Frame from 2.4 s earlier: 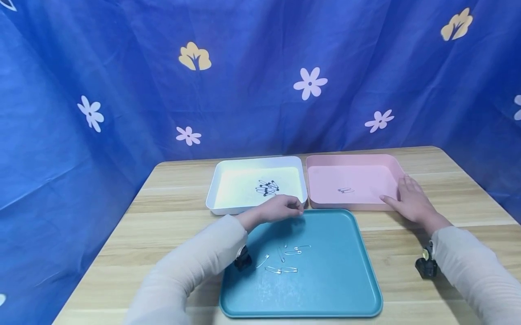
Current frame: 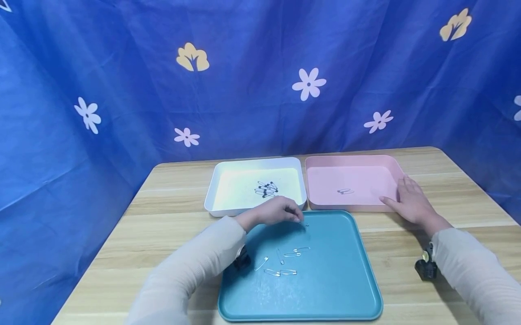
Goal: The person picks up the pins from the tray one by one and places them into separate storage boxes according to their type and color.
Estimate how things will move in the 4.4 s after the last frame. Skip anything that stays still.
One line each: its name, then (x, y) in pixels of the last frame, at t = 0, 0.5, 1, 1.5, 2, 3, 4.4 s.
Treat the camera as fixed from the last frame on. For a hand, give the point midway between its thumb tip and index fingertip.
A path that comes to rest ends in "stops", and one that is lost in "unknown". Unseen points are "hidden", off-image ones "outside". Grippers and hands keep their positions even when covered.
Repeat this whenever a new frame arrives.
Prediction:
silver safety pin: (304, 225) (324, 200) (339, 190) (342, 188) (341, 188) stops
left hand: (288, 221) (308, 200) (321, 191) (325, 188) (327, 186) (323, 184) (312, 195)

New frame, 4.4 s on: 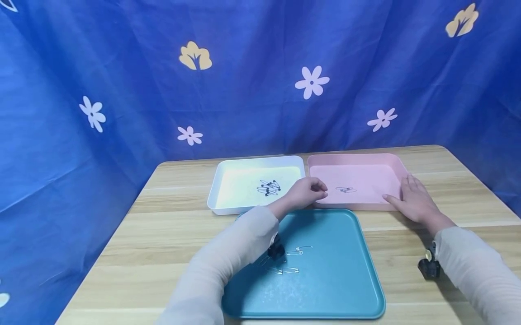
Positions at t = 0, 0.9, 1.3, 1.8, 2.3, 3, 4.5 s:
silver safety pin: (283, 257) (283, 257) (283, 257) (283, 257) (283, 257) (282, 255) (345, 184)
left hand: (314, 193) (290, 222) (276, 236) (268, 249) (267, 256) (265, 251) (328, 184)

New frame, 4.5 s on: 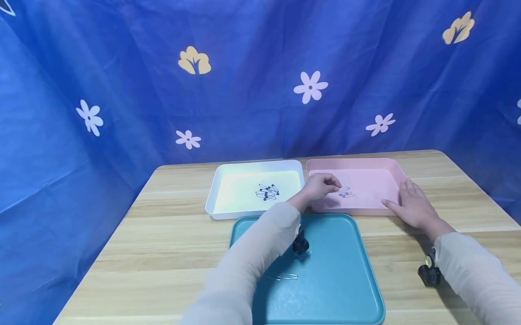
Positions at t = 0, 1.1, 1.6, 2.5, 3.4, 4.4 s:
left hand: (327, 189) (324, 192) (327, 186) (322, 192) (288, 226) (284, 254)

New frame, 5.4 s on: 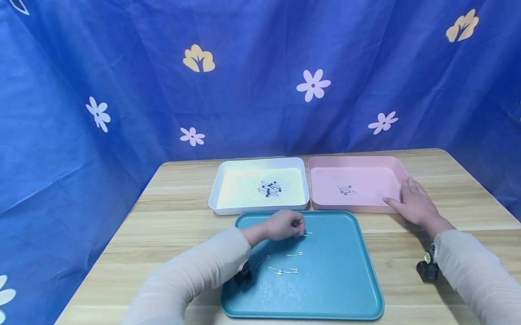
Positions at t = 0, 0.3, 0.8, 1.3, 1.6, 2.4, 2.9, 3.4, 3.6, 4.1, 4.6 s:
silver safety pin: (307, 234) (315, 217) (335, 195) (351, 188) (355, 186) (357, 189) stops
left hand: (289, 234) (299, 218) (320, 195) (333, 187) (337, 186) (339, 189) (338, 184) (323, 188) (319, 193) (300, 215) (283, 243)

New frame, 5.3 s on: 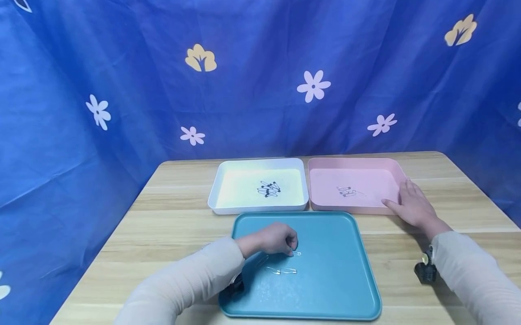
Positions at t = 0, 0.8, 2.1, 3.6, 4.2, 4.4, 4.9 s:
silver safety pin: (295, 254) (299, 241) (344, 186) stops
left hand: (279, 254) (281, 240) (326, 186) (327, 183) (320, 185) (317, 189) (302, 202)

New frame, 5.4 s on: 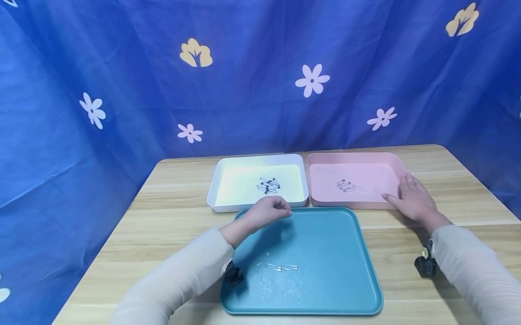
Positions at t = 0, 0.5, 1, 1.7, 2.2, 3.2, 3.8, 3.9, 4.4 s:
silver safety pin: (263, 259) (263, 259) (263, 259) (264, 258) (266, 260) (281, 216) (310, 197) (314, 194) (332, 185)
left hand: (278, 213) (262, 228) (250, 246) (247, 262) (247, 263) (263, 219) (291, 199) (295, 198) (313, 190)

